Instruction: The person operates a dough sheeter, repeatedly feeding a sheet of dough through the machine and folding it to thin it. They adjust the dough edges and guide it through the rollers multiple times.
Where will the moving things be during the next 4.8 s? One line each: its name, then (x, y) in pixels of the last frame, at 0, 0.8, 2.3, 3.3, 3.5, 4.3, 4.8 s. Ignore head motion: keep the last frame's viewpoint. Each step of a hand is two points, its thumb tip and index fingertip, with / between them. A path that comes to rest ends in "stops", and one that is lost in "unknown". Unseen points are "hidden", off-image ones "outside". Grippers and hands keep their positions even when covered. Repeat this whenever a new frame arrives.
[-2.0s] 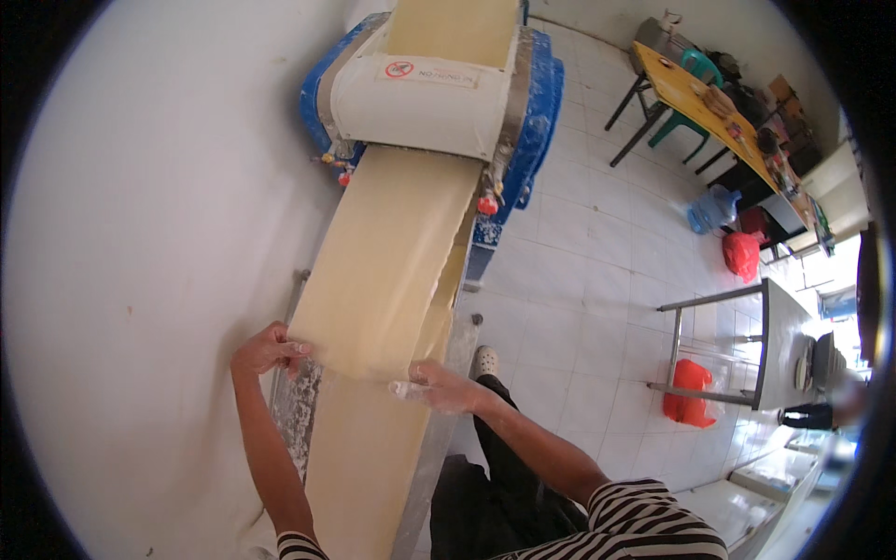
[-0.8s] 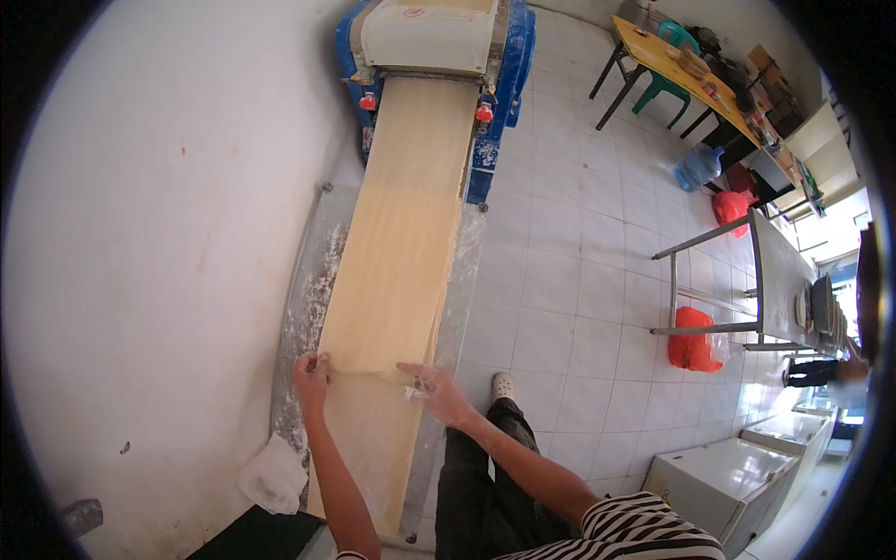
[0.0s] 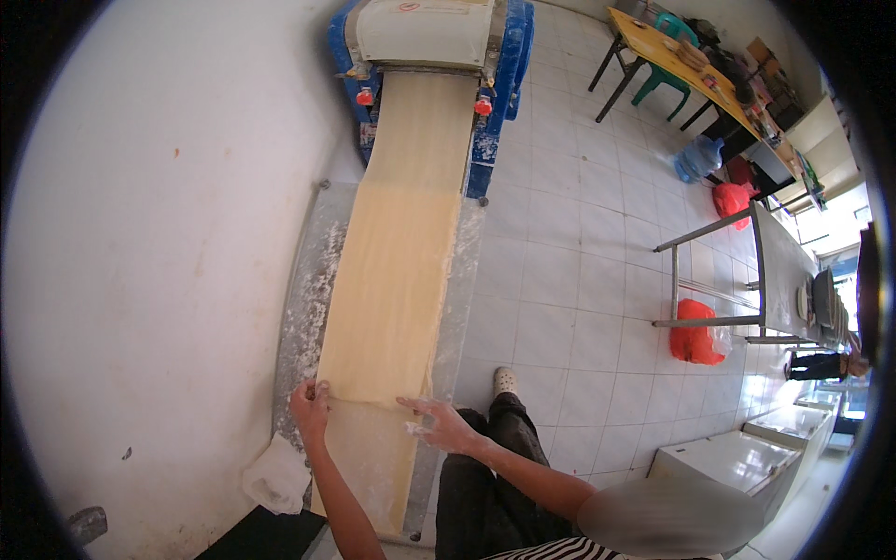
long pale yellow dough sheet: (399, 245) (393, 266) (396, 276) (394, 289) (395, 295) (380, 326) (383, 340)
left hand: (324, 384)/(321, 386) (328, 384)/(321, 380) (330, 404)/(326, 402) (328, 427)/(325, 423) (327, 439)/(324, 435) (331, 468)/(322, 466) (328, 469)/(317, 466)
right hand: (409, 430)/(400, 397) (417, 419)/(411, 395) (424, 438)/(411, 417) (418, 453)/(406, 437) (420, 477)/(404, 457) (416, 501)/(402, 479) (412, 505)/(398, 483)

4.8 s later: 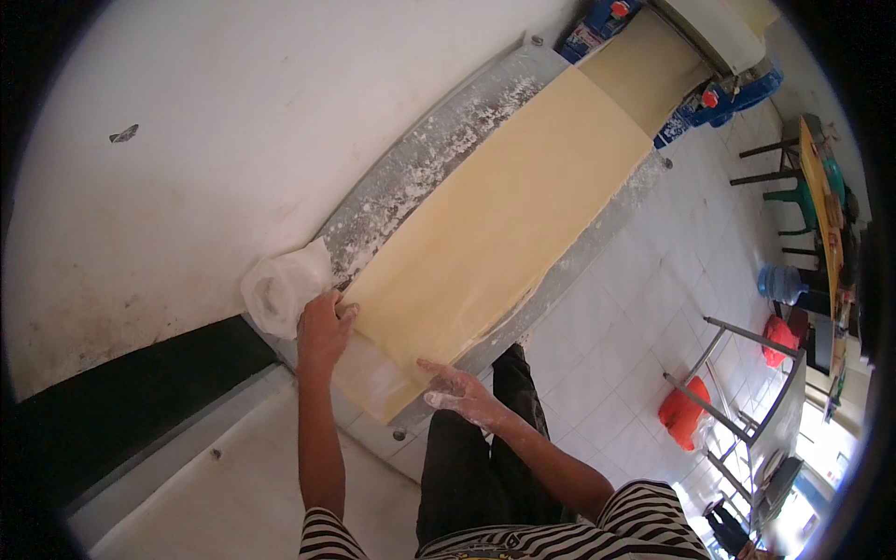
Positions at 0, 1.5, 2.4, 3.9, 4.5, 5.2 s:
long pale yellow dough sheet: (504, 210) (502, 220) (483, 242) (511, 215) stops
left hand: (352, 310)/(339, 300) (332, 337)/(330, 329) (322, 342)/(318, 339) (447, 307)/(414, 275) (434, 310)/(397, 285) (412, 333)/(379, 308)
right hand: (428, 399)/(420, 366) (406, 428)/(403, 393) (404, 435)/(401, 402) (562, 162)/(564, 148) (563, 57)/(574, 67) (510, 194)/(516, 145)

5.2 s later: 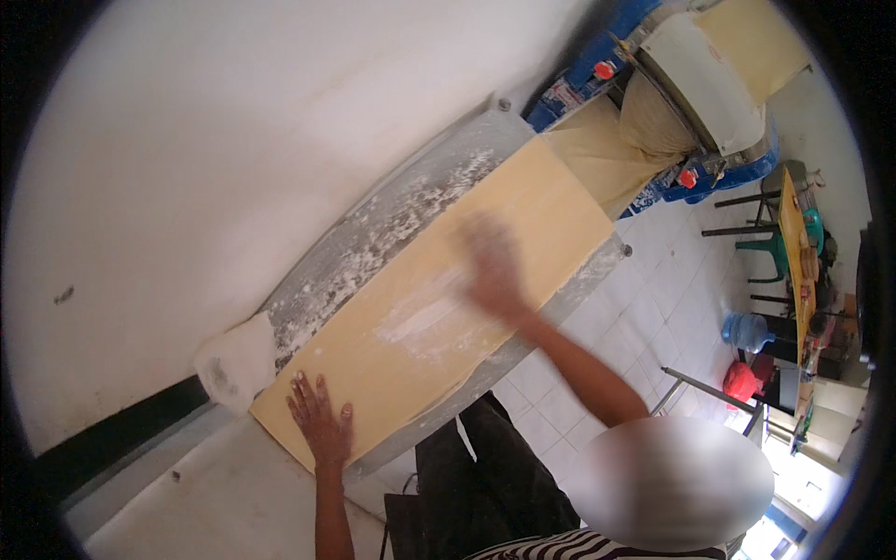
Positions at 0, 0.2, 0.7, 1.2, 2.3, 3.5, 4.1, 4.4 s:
thin dough scrap strip: hidden hidden hidden hidden hidden (430, 406) (501, 360) (545, 397)
left hand: (350, 402)/(321, 376) (325, 425)/(297, 401) (285, 421)/(261, 404) (292, 442)/(268, 427) (384, 394)/(345, 368) (479, 388)/(462, 383) (519, 377)/(511, 378) (550, 403)/(542, 400)
right hand: (455, 274)/(465, 225) (560, 188)/(586, 160) (368, 323)/(375, 275) (498, 205)/(529, 176) (574, 163)/(586, 128) outside/(626, 2) (605, 225)/(585, 206) (511, 372)/(514, 359)

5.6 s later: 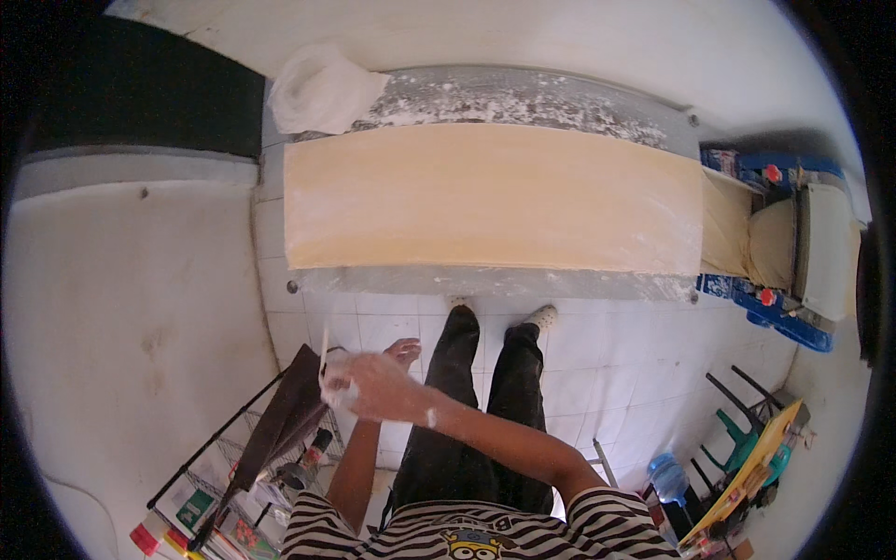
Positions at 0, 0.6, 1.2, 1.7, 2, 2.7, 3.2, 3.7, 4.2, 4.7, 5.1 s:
long pale yellow dough sheet: (518, 199) (518, 199) (518, 199) (549, 215) (583, 218) (639, 222) (680, 233) stops
left hand: (413, 349)/(416, 339) (397, 362)/(397, 355) (617, 324)/(611, 323) (755, 273)/(743, 274) (760, 228)/(753, 217) (770, 284)/(771, 276) (782, 285)/(782, 286) (779, 283)/(784, 292) (782, 283)/(786, 282) (788, 291)/(793, 291) (786, 282)/(787, 280)
right hand: (333, 393)/(341, 385) (431, 278)/(439, 263) (659, 312)/(650, 306) (646, 369)/(646, 363) (646, 371)/(645, 365) (598, 428)/(596, 422) (618, 413)/(614, 410) (597, 427)/(594, 424) (602, 417)/(597, 412) (593, 422)/(587, 420) (599, 419)/(594, 416)

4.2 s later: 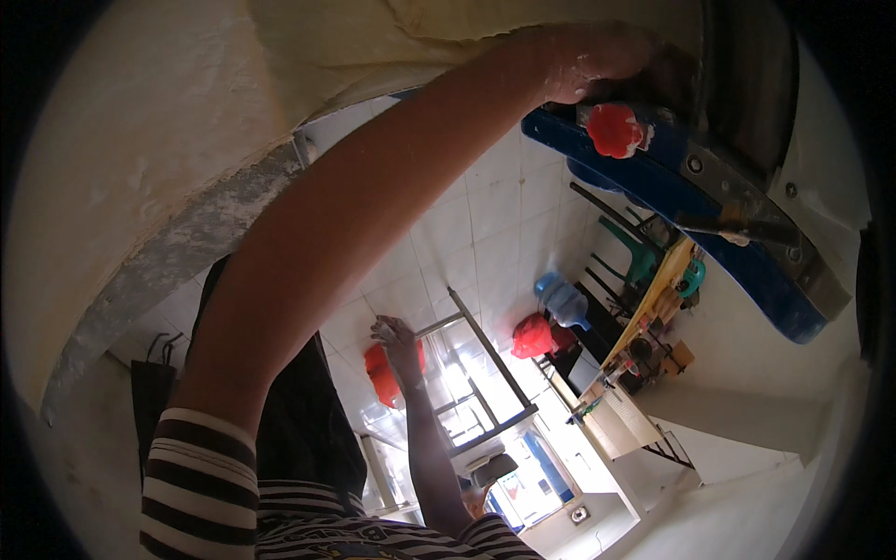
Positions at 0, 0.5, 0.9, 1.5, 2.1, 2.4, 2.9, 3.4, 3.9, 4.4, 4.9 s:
long pale yellow dough sheet: (161, 98) (161, 98) (161, 98) (161, 98) (161, 98) (161, 98) (161, 98) (129, 121) (118, 116) (61, 200) (61, 200)
left hand: (671, 89)/(681, 87) (695, 113)/(709, 115) (684, 89)/(683, 84) (685, 102)/(696, 92) (687, 103)/(683, 94) (683, 96)/(681, 87) (659, 89)/(664, 91) (511, 18)/(514, 19) (583, 39)/(576, 33) (575, 56)/(561, 43) (208, 389)/(210, 384)
right hand: (382, 326)/(377, 318) (377, 332)/(374, 326) (384, 325)/(381, 319) (382, 326)/(379, 319) (383, 324)/(379, 317) (381, 323)/(378, 315) (380, 321)/(376, 315) (375, 318)/(371, 313) (386, 310)/(381, 301) (386, 316)/(382, 308) (369, 293)/(365, 284)

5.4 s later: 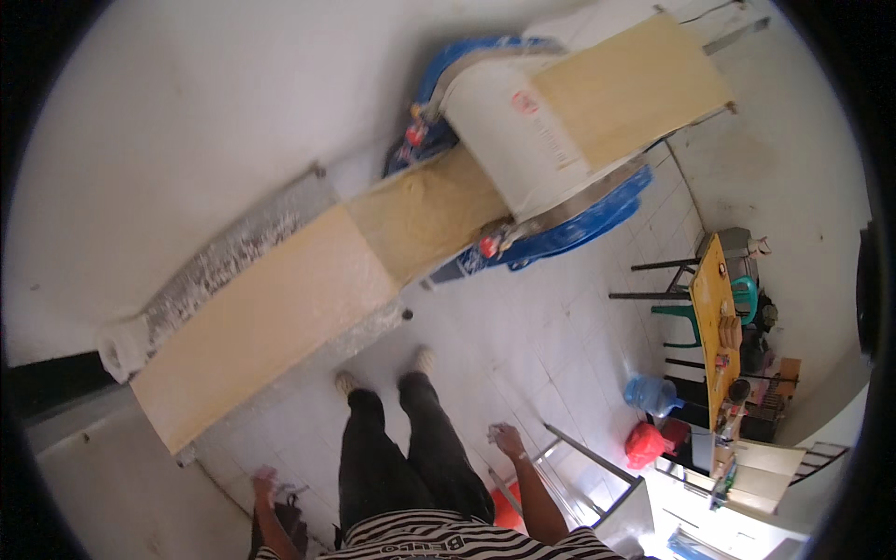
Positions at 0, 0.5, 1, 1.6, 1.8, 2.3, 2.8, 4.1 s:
metal T-shaped adjustment handle: (419, 113) (419, 113) (419, 113) (380, 121) (377, 127) (377, 128) (412, 114) (412, 114)
metal T-shaped adjustment handle: (507, 235) (507, 235) (507, 235) (507, 235) (507, 235) (507, 235) (491, 253) (467, 242)
left hand: (273, 472)/(273, 468) (479, 334)/(468, 321) (386, 136)/(382, 144) (367, 120)/(359, 144) (358, 128)/(351, 146) (359, 131)/(350, 149) (434, 270)/(456, 270) (415, 248)/(432, 238)
right hand: (489, 429)/(488, 426) (564, 406)/(558, 407) (602, 339)/(596, 337) (625, 284)/(621, 286) (626, 277)/(622, 280) (621, 274)/(617, 278) (602, 249)/(599, 254) (473, 230)/(478, 223)

